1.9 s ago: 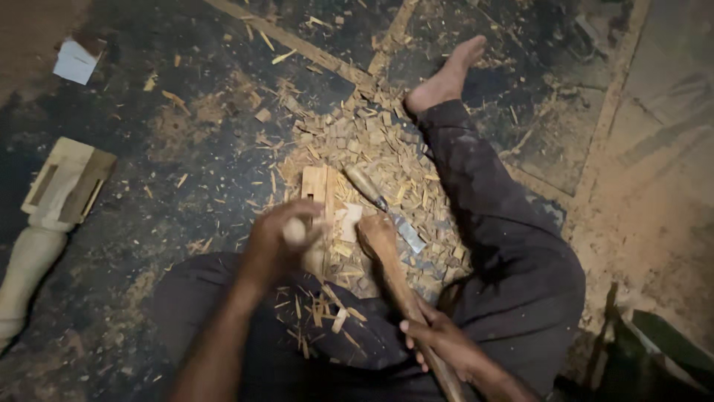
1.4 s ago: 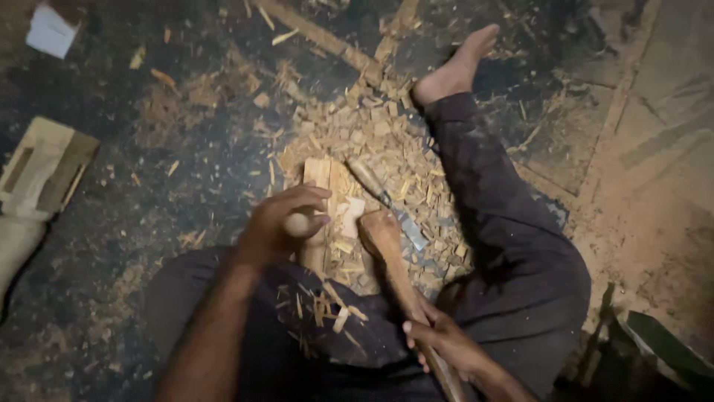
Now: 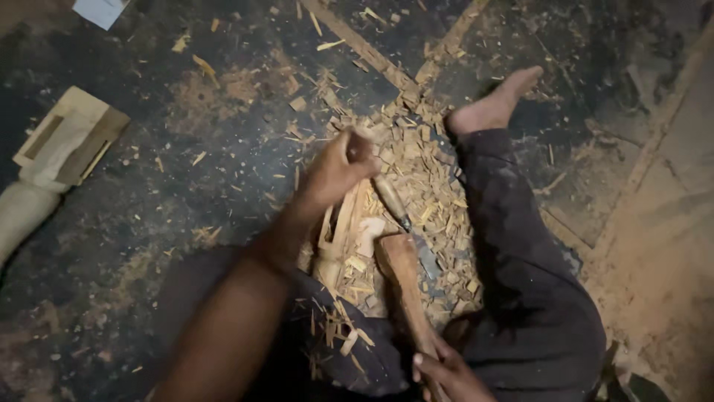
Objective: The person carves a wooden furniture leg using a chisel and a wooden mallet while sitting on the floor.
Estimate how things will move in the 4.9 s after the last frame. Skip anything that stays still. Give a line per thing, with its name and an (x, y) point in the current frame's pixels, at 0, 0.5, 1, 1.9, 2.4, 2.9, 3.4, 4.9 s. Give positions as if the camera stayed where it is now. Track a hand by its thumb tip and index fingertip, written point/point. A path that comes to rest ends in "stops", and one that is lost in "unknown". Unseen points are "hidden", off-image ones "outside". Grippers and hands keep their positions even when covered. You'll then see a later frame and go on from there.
dark-handled narrow chisel: (357, 151) (347, 144) (383, 177) (366, 150) (360, 161) (315, 141) (360, 172) (324, 132)
left hand: (381, 164)/(368, 141) (373, 146)/(361, 146) (403, 181)/(393, 170) (390, 158)/(379, 143) (381, 167)/(372, 156) (337, 122)/(336, 134) (379, 176)/(369, 164) (356, 134)/(341, 133)

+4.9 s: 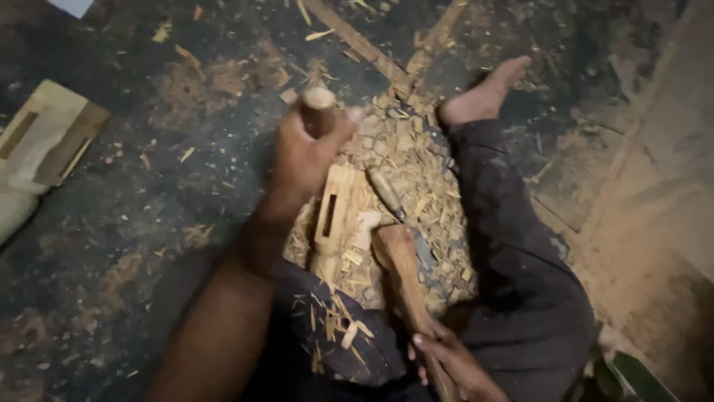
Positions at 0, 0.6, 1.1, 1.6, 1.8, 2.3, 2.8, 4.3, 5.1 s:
wooden mallet: (413, 299) (422, 287) (426, 203) (427, 183) (543, 126) (560, 113) (462, 170) (450, 203) (450, 203)
dark-handled narrow chisel: (318, 117) (360, 180) (356, 183) (352, 169) (359, 159) (358, 146) (355, 146) (423, 194) (423, 194)
tan mortised wooden furniture leg: (329, 243) (329, 243) (329, 243) (329, 243) (329, 243) (329, 243) (329, 243) (314, 211) (224, 170)
left hand: (352, 118)/(335, 118) (386, 190)/(370, 180) (365, 187)/(363, 168) (369, 173)/(368, 154) (374, 175)/(369, 160) (372, 168)/(364, 137) (369, 160)/(360, 156) (333, 241)/(295, 215) (253, 146)/(253, 106)
right hand: (415, 336)/(414, 316) (420, 330)/(420, 303) (447, 268)/(458, 209) (457, 245)/(460, 194) (480, 218)/(506, 192) (496, 209)/(507, 192) (454, 227)/(478, 177) (412, 243)/(413, 228) (409, 254)/(409, 239)

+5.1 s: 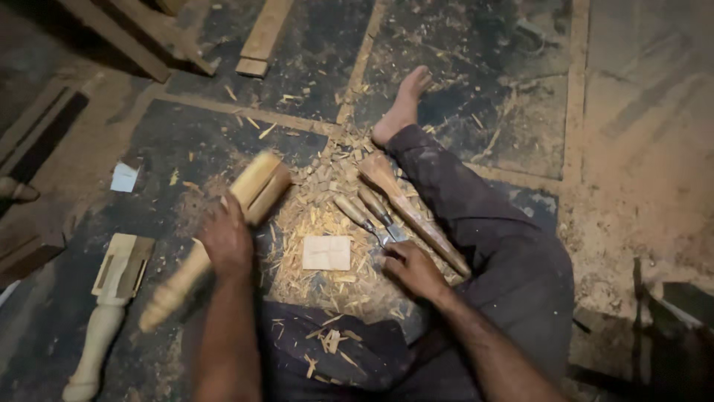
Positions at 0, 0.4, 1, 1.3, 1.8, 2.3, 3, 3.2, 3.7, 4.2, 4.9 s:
wooden mallet: (412, 214) (412, 214) (412, 214) (412, 214) (412, 214) (412, 214) (412, 214) (412, 214) (412, 214) (411, 205) (458, 149)
light-handled wide chisel: (366, 223) (366, 223) (366, 223) (366, 223) (366, 223) (366, 223) (366, 223) (366, 223) (369, 231) (228, 201) (274, 215)
tan mortised wooden furniture leg: (218, 238) (223, 239) (277, 241) (328, 250) (329, 257) (316, 261) (318, 260) (307, 230) stops
left hand: (240, 218)/(229, 191) (249, 232)/(232, 199) (292, 244)/(281, 214) (322, 273)/(312, 241) (323, 284)/(314, 248) (310, 289)/(304, 251) (333, 275)/(304, 258) (312, 260)/(289, 242) (283, 186)/(286, 186) (296, 203)/(313, 208) (334, 211)/(331, 207)
right hand: (388, 264)/(387, 252) (388, 267)/(390, 257) (357, 285)/(358, 262) (374, 241)/(387, 217) (370, 244)/(373, 230) (366, 259)/(366, 234) (393, 257)/(392, 245) (401, 251)/(397, 236) (412, 266)/(414, 268) (395, 242)/(393, 218) (431, 232)/(447, 216)

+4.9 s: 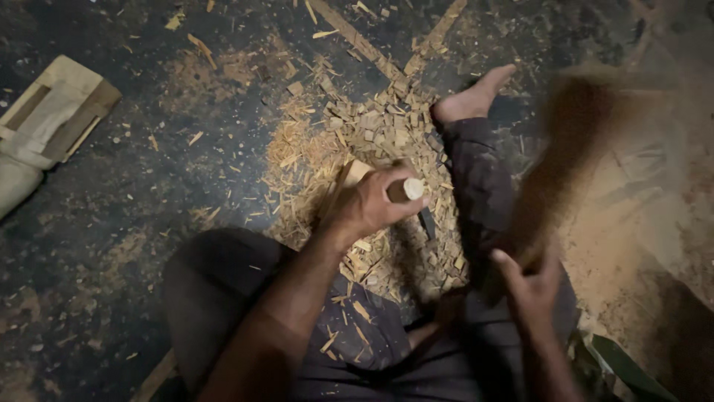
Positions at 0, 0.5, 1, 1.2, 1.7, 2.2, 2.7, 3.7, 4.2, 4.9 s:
wooden mallet: (552, 179) (514, 174) (474, 211) (505, 238) (625, 304) (514, 204) (497, 229) (430, 231) (447, 223) (593, 283)
light-handled wide chisel: (406, 191) (399, 195) (394, 217) (401, 194) (400, 201) (391, 224) (391, 170) (410, 219) (418, 239) (392, 198)
left hand: (430, 198)/(413, 186) (411, 209)/(396, 190) (412, 230)/(403, 205) (428, 206)/(416, 184) (437, 214)/(426, 201) (403, 225)/(394, 214) (426, 183)/(403, 171) (396, 226)/(395, 208) (408, 233)/(395, 209) (423, 214)/(411, 200)
right hand: (502, 252)/(524, 242) (501, 270)/(520, 223) (467, 282)/(486, 238) (476, 308)/(484, 285) (612, 303)/(600, 281) (479, 279)/(490, 244) (473, 298)/(484, 265) (460, 274)/(486, 228) (454, 287)/(480, 236) (526, 292)/(518, 283)

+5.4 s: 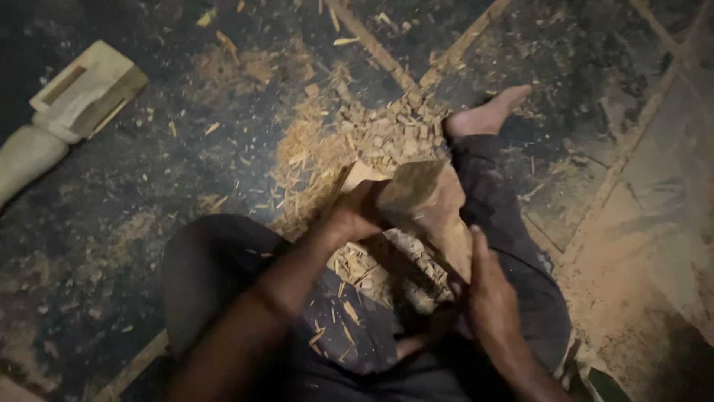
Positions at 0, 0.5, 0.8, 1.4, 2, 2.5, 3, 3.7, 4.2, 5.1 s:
wooden mallet: (441, 223) (461, 231) (443, 232) (484, 305) (484, 305) (484, 305) (484, 305) (455, 283) (573, 216) (422, 227)
light-handled wide chisel: (399, 206) (387, 211) (386, 178) (399, 221) (413, 224) (422, 217) (413, 221) (357, 173) (386, 186) (372, 186)
tan mortised wooden furniture leg: (355, 188) (355, 188) (355, 188) (355, 188) (319, 208) (333, 195) (339, 214) (378, 257) stops
left hand: (407, 216)/(404, 204) (404, 230)/(399, 221) (399, 198)/(390, 177) (388, 172)/(405, 167) (325, 232)/(302, 191) (335, 223)/(307, 193) (342, 251)/(315, 228) (388, 174)/(376, 171) (419, 201)/(400, 194) (397, 203)/(397, 187)
right hand: (454, 279)/(477, 234) (456, 282)/(477, 250) (449, 278)/(462, 235) (389, 261)/(384, 251) (408, 261)/(403, 256) (411, 259)/(409, 250) (405, 269)/(403, 253) (455, 320)/(467, 271) (507, 299)/(522, 261) (433, 291)/(456, 239)

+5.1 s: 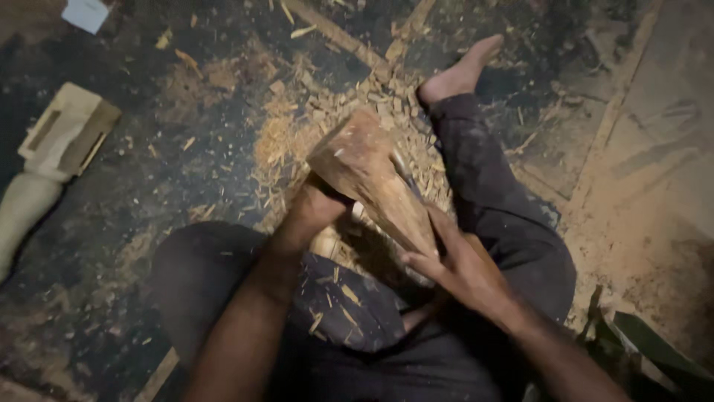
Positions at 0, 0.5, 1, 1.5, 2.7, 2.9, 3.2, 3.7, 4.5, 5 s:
wooden mallet: (385, 195) (589, 236) (388, 192) (367, 216) (372, 202) (379, 189) (373, 192) (464, 235) (418, 200) (416, 204)
light-handled wide chisel: (318, 163) (309, 164) hidden hidden hidden hidden hidden (292, 164) (328, 159) (354, 183)
left hand: (365, 177)/(362, 161) (352, 167)/(332, 169) (309, 171)/(355, 141) (362, 192)/(351, 190) (346, 181)/(343, 161) (341, 166)/(336, 156) (345, 167)/(340, 151) (343, 163)/(326, 169) (345, 158)/(339, 159) (365, 194)/(371, 174)
right hand: (410, 258)/(428, 201) (445, 285)/(460, 237) (409, 261)/(423, 229) (398, 268)/(424, 244) (394, 260)/(418, 225) (392, 266)/(411, 231) (392, 254)/(423, 232) (452, 285)/(452, 262) (418, 278)/(426, 232) (422, 283)/(431, 235)

